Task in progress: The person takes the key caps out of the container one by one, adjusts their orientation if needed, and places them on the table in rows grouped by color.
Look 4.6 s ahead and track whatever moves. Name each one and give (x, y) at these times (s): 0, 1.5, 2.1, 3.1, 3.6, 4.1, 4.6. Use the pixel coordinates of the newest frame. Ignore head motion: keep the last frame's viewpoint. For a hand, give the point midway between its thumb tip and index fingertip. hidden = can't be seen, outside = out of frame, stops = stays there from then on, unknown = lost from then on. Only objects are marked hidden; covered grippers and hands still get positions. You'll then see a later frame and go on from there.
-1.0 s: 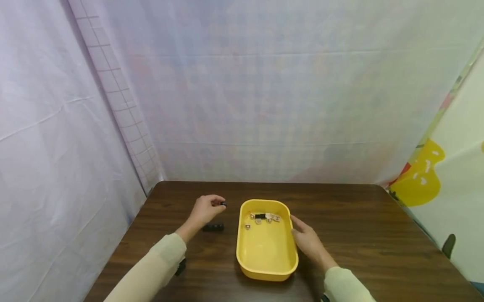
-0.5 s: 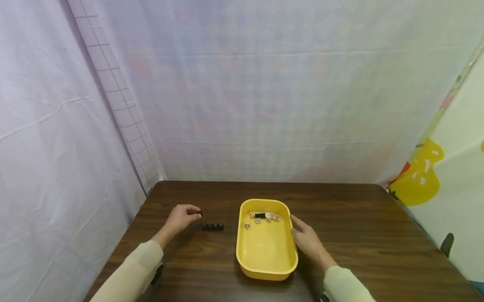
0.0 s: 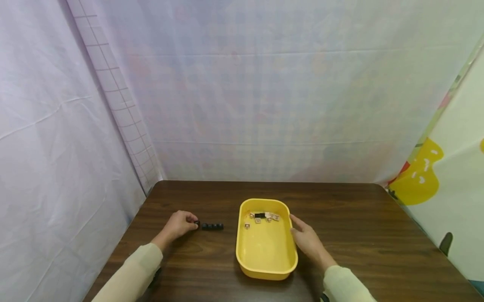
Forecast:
left hand: (205, 222) (211, 210) (250, 204) (269, 215) (266, 220) (269, 221) (273, 220)

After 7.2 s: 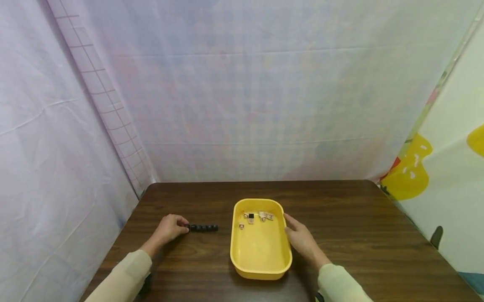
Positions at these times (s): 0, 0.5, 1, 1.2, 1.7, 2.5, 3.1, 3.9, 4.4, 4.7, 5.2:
black keycap: (251, 216) (251, 216) (251, 216) (251, 216) (251, 216) (251, 216) hidden hidden (256, 216) (247, 212) (228, 208)
left hand: (196, 225) (198, 226) (197, 223) (196, 219) (209, 205) (256, 205) (259, 213) (264, 222) (264, 217) (257, 212) (239, 208)

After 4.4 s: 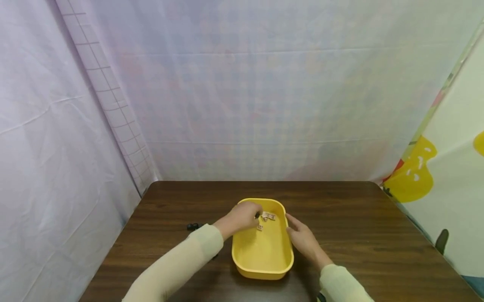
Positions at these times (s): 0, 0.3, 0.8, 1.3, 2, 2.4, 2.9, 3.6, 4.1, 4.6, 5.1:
black keycap: (257, 216) (248, 211) (230, 207) (211, 209) (185, 217) (183, 223) (185, 225) stops
left hand: (266, 217) (259, 211) (240, 207) (222, 209) (194, 217) (192, 222) (193, 224) (192, 219) (197, 213) (227, 203) (262, 209)

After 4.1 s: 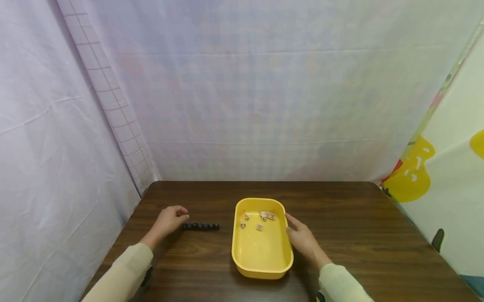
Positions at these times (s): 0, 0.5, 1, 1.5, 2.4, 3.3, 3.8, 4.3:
pale pink keycap: (259, 227) (259, 227) (259, 227) (260, 225) (261, 219) (217, 237) (216, 241) (215, 243)
left hand: (196, 213) (226, 203) (261, 209) (271, 223) (270, 219) (229, 234) (227, 241) (226, 243)

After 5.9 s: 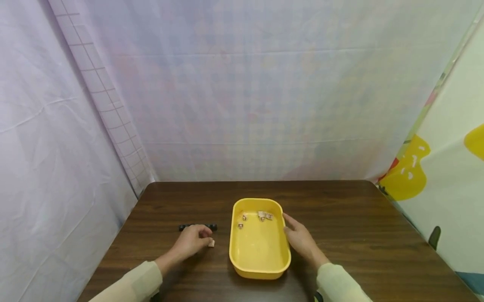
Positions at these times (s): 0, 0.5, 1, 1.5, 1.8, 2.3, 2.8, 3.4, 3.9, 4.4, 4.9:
pale pink keycap: (240, 226) (240, 226) (240, 226) hidden hidden hidden (242, 203) (225, 212) (206, 235) (206, 243) (206, 242)
left hand: (221, 235) (228, 216) (247, 210) (250, 221) (248, 219) (252, 216) (252, 202) (236, 210) (215, 234) (215, 243) (216, 240)

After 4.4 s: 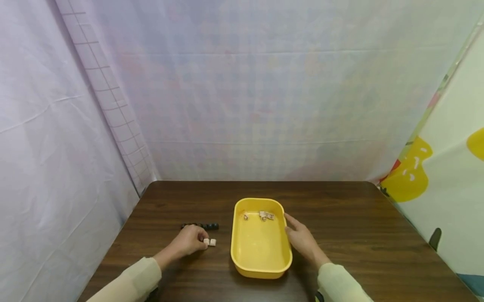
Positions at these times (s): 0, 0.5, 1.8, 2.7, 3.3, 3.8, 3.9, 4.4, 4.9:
pale pink keycap: (246, 217) (246, 217) (246, 217) hidden hidden (252, 209) (251, 210) (234, 205) (204, 221)
left hand: (215, 242) (216, 238) (253, 208) (254, 214) (255, 212) (259, 207) (259, 208) (244, 205) (215, 220)

